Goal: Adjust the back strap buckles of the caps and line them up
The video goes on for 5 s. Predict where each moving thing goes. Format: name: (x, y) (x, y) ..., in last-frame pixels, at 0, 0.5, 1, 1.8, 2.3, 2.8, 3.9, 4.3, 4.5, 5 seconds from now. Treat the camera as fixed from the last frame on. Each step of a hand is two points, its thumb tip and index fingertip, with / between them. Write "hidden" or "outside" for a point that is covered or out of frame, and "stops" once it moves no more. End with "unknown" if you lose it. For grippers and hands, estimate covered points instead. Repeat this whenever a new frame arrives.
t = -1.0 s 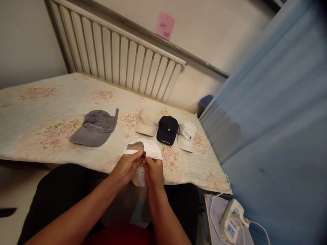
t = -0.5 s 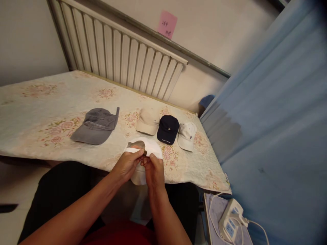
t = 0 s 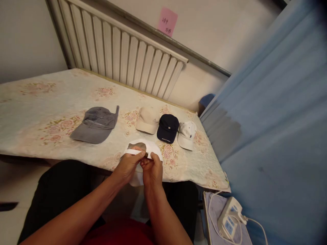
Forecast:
white cap with black CK logo: (145, 152) (143, 152) (142, 152) (139, 149) (137, 157) (149, 156) (154, 153) (146, 153) (145, 151) (146, 150)
left hand: (146, 153)/(143, 154) (145, 153)/(143, 155) (145, 154)/(142, 155) (143, 149)/(141, 147) (137, 149)/(139, 143) (137, 140)/(144, 138) (139, 143)/(148, 138) (128, 141)/(138, 135) (127, 141)/(137, 135) (129, 140)/(140, 135)
right hand: (151, 153)/(150, 152) (149, 154)/(148, 153) (147, 155)/(147, 155) (144, 150)/(143, 154) (150, 146)/(150, 149) (162, 151)/(163, 148) (172, 155)/(167, 150) (167, 156)/(162, 151) stops

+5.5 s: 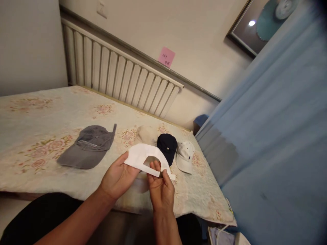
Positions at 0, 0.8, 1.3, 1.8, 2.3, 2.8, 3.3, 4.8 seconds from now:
white cap with black CK logo: (145, 161) (142, 147) (145, 147) (147, 151) stops
left hand: (129, 152)/(138, 144) (127, 138)/(136, 135) (132, 139)/(141, 136) (139, 144)/(147, 140) (137, 145)/(146, 141) (136, 145)/(144, 141) (138, 146)/(145, 142) (139, 147)/(145, 141)
right hand: (164, 168)/(159, 163) (163, 156)/(157, 152) (165, 156)/(160, 151) (144, 154)/(152, 145) (157, 155)/(157, 152) (154, 157)/(158, 151) (152, 156)/(151, 155) (153, 160)/(152, 155)

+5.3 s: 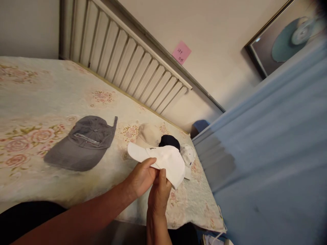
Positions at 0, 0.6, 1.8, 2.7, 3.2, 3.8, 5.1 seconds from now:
white cap with black CK logo: (161, 161) (157, 158) (165, 162) (160, 172) (159, 175) (152, 180) (147, 187)
left hand: (158, 158)/(164, 148) (163, 164)/(165, 151) (145, 143)/(159, 144) (151, 148)/(164, 155) (151, 147)/(163, 151) (146, 153)/(157, 156) (142, 159)/(152, 164)
right hand: (164, 168)/(168, 160) (168, 168)/(160, 164) (179, 170)/(174, 163) (175, 170)/(165, 166) (173, 173)/(166, 170) (167, 178)/(164, 173) (160, 182)/(156, 176)

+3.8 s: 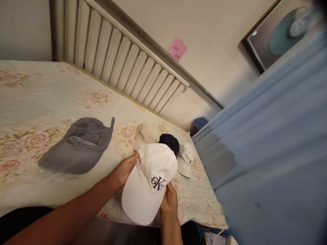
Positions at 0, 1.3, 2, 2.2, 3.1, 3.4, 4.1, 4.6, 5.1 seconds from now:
white cap with black CK logo: (151, 180) (146, 187) stops
left hand: (143, 153)/(155, 156) (140, 160)/(150, 164) (138, 161)/(147, 163) stops
right hand: (166, 177)/(163, 172) (159, 182)/(155, 176) stops

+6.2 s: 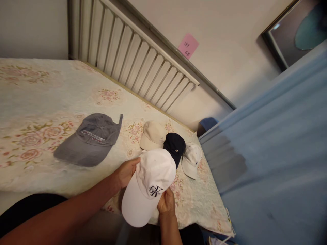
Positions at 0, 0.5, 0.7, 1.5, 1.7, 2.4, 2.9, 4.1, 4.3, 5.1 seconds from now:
white cap with black CK logo: (150, 185) (150, 185) (150, 185) (150, 186) (150, 186) (150, 186) (150, 186) (144, 186) stops
left hand: (144, 159)/(152, 162) (144, 159)/(152, 162) (144, 159)/(152, 162) (143, 160)/(152, 163) (143, 159)/(152, 163) (144, 160)/(152, 163) (144, 160)/(152, 162) (135, 162)/(142, 161) (134, 161)/(141, 161) (134, 160)/(140, 159)

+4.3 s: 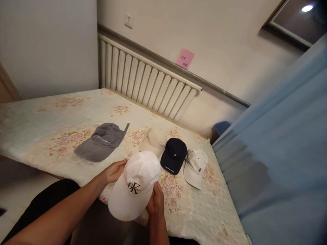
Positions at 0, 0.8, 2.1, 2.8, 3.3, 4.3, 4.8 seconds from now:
left hand: (129, 161)/(137, 161) (129, 160)/(136, 160) (129, 162)/(136, 163) (127, 167)/(131, 167) stops

